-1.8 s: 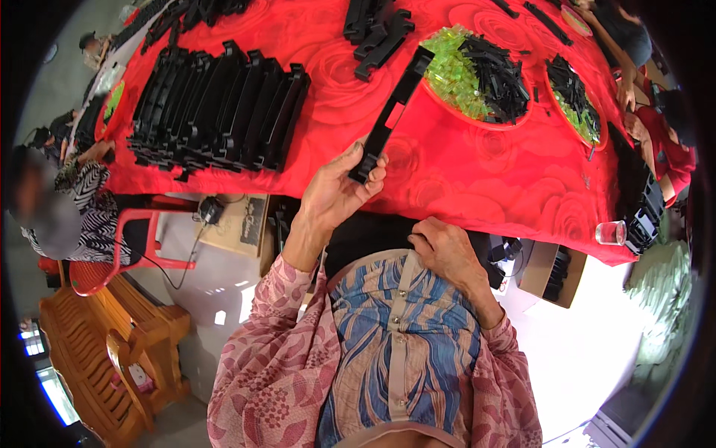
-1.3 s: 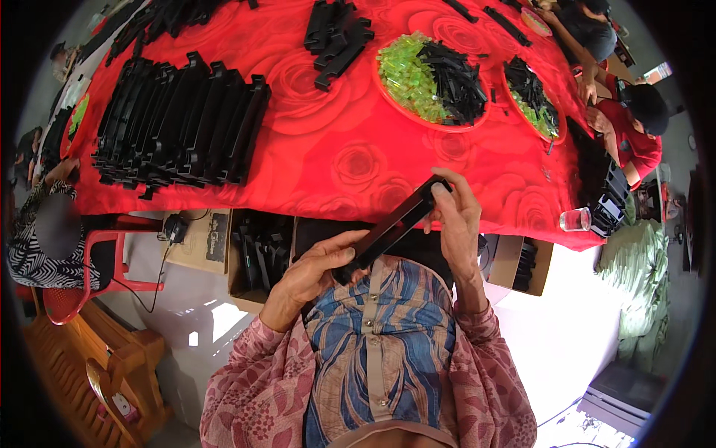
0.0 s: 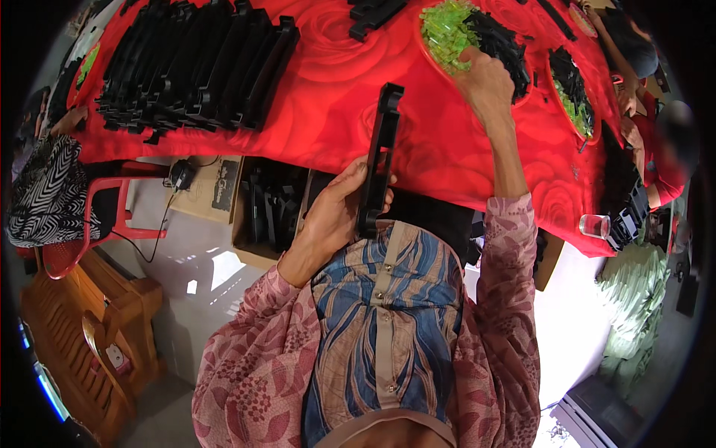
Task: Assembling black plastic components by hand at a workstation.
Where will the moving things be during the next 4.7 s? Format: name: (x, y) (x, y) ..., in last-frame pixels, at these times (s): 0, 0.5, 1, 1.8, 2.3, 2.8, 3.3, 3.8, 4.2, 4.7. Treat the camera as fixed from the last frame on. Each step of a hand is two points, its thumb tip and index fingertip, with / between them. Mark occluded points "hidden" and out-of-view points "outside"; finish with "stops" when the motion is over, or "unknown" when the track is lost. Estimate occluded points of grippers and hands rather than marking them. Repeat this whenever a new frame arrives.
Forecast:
long black plastic housing: (380, 159) (391, 172) (398, 166) (401, 157) (403, 159) (401, 159) (394, 164) (393, 167) (406, 184) (384, 213)
left hand: (360, 164)/(383, 157) (369, 177)/(389, 182) (380, 179)/(392, 176) (380, 179)/(388, 167) (383, 180)/(391, 169) (379, 181)/(388, 171) (373, 178)/(386, 172) (376, 183)/(384, 173) (385, 203)/(388, 188) (364, 228)/(372, 208)
right hand: (465, 69)/(467, 60) (422, 167)/(427, 151) (413, 170)/(419, 159) (411, 176)/(420, 167) (412, 177)/(418, 168) (411, 178)/(412, 167) (404, 179)/(404, 161) (394, 189)/(400, 165) (454, 184)/(464, 163) (401, 231)/(400, 216)

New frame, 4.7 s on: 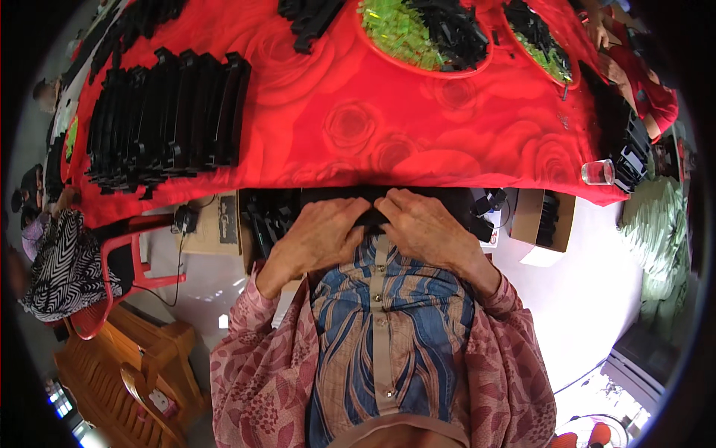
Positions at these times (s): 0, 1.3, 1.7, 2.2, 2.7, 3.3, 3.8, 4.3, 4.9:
long black plastic housing: (371, 213) (373, 201) (364, 162) (376, 174) (379, 174) (377, 171) (377, 171) (360, 147) (353, 142)
left hand: (356, 231)/(360, 210) (357, 210)/(354, 192) (356, 190)/(367, 170) (367, 199)/(365, 178) (374, 201)/(366, 171) (380, 204)/(371, 163) (378, 201)/(363, 161) (344, 152)/(363, 140) (335, 145)/(358, 134)
right hand: (393, 227)/(389, 212) (389, 210)/(385, 191) (400, 194)/(394, 181) (390, 220)/(379, 186) (384, 236)/(377, 196) (384, 232)/(388, 167) (398, 228)/(387, 172) (430, 163)/(429, 159) (450, 37)/(449, 20)

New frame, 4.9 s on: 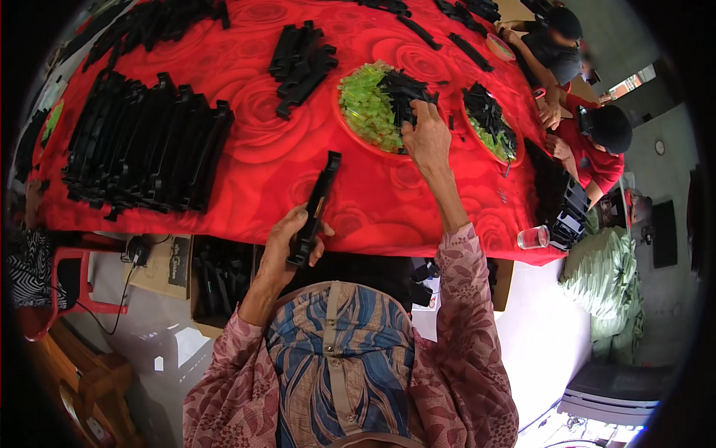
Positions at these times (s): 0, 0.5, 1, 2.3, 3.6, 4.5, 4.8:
long black plastic housing: (314, 209) (316, 209) (312, 215) (301, 203) (320, 253) stops
small black plastic strip: hidden hidden (399, 145) (332, 227) (322, 251) stops
left hand: (299, 210)/(318, 203) (301, 212)/(319, 204) (297, 217)/(316, 211) (327, 235)/(309, 209) (306, 253)/(317, 254) stops
right hand: (411, 122)/(414, 106) (415, 124)/(417, 108) (410, 139)/(414, 129) (345, 228)/(346, 219) (335, 248)/(339, 246) stops

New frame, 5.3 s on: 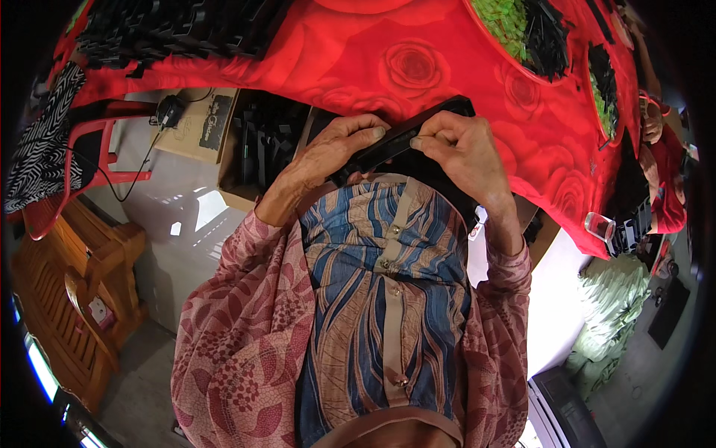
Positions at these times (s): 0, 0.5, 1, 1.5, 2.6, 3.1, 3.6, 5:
long black plastic housing: (397, 138) (400, 138) (399, 130) (402, 126) (406, 170) (404, 176) (401, 178) (397, 159)
left hand: (381, 129)/(391, 137) (388, 136)/(394, 144) (385, 143)/(381, 133) (382, 140)/(383, 124) (389, 171)/(381, 167) (390, 181)/(378, 171) (389, 176)/(381, 165) (374, 177)/(401, 140)
right hand: (420, 144)/(423, 145) (419, 141)/(427, 144) (413, 138)/(421, 140) (415, 138)/(423, 141) (428, 180)/(435, 169) (421, 185)/(424, 175) (417, 189)/(424, 177) (401, 178)/(410, 163)

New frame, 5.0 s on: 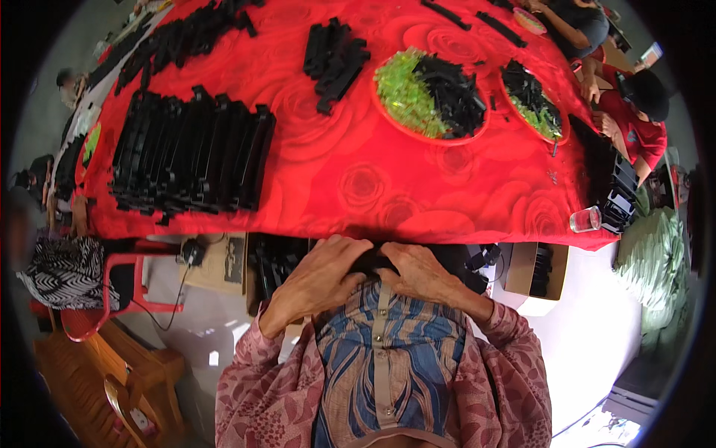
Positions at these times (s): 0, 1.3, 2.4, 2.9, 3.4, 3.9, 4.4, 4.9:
long black plastic housing: (374, 259) (357, 257) (341, 250) (327, 227) (327, 231) (330, 235) (348, 249) (344, 215)
left hand: (358, 277)/(368, 244) (308, 212)/(316, 240) (272, 204)/(287, 232) (293, 174)/(316, 200) (301, 178)/(318, 210) (304, 184)/(318, 216) (262, 218)/(301, 239) (240, 183)/(273, 213)
right hand: (384, 272)/(388, 258) (358, 266)/(356, 256) (382, 257)/(385, 237) (353, 252)/(322, 227) (355, 255)/(323, 236) (359, 265)/(325, 250) (381, 240)/(392, 222) (405, 225)/(401, 213)

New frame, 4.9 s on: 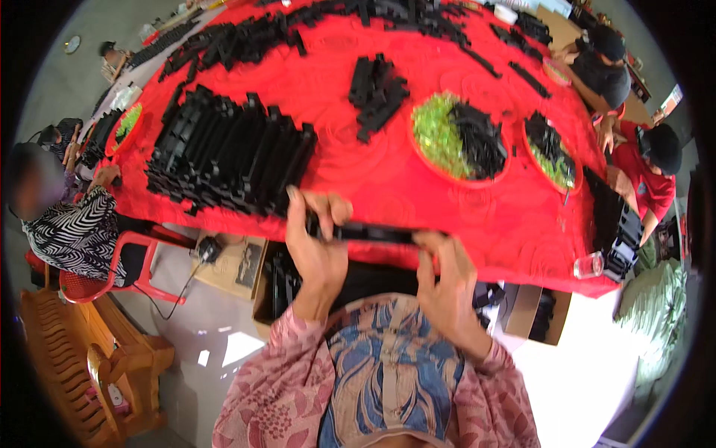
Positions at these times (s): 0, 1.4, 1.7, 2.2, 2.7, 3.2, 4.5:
long black plastic housing: (377, 233) (381, 222) (361, 232) (357, 240) (354, 247) (397, 294) hidden
left hand: (290, 188)/(315, 221) (292, 191)/(321, 219) (283, 179)/(306, 210) (286, 185)/(306, 214) (286, 194)/(309, 221) (388, 312)/(382, 288) (282, 293)/(274, 292)
right hand: (427, 251)/(425, 240) (427, 224)/(440, 211) (397, 246)/(401, 225) (390, 253)/(391, 244) (389, 261)/(389, 252) (414, 295)/(409, 282) (439, 270)/(443, 258)

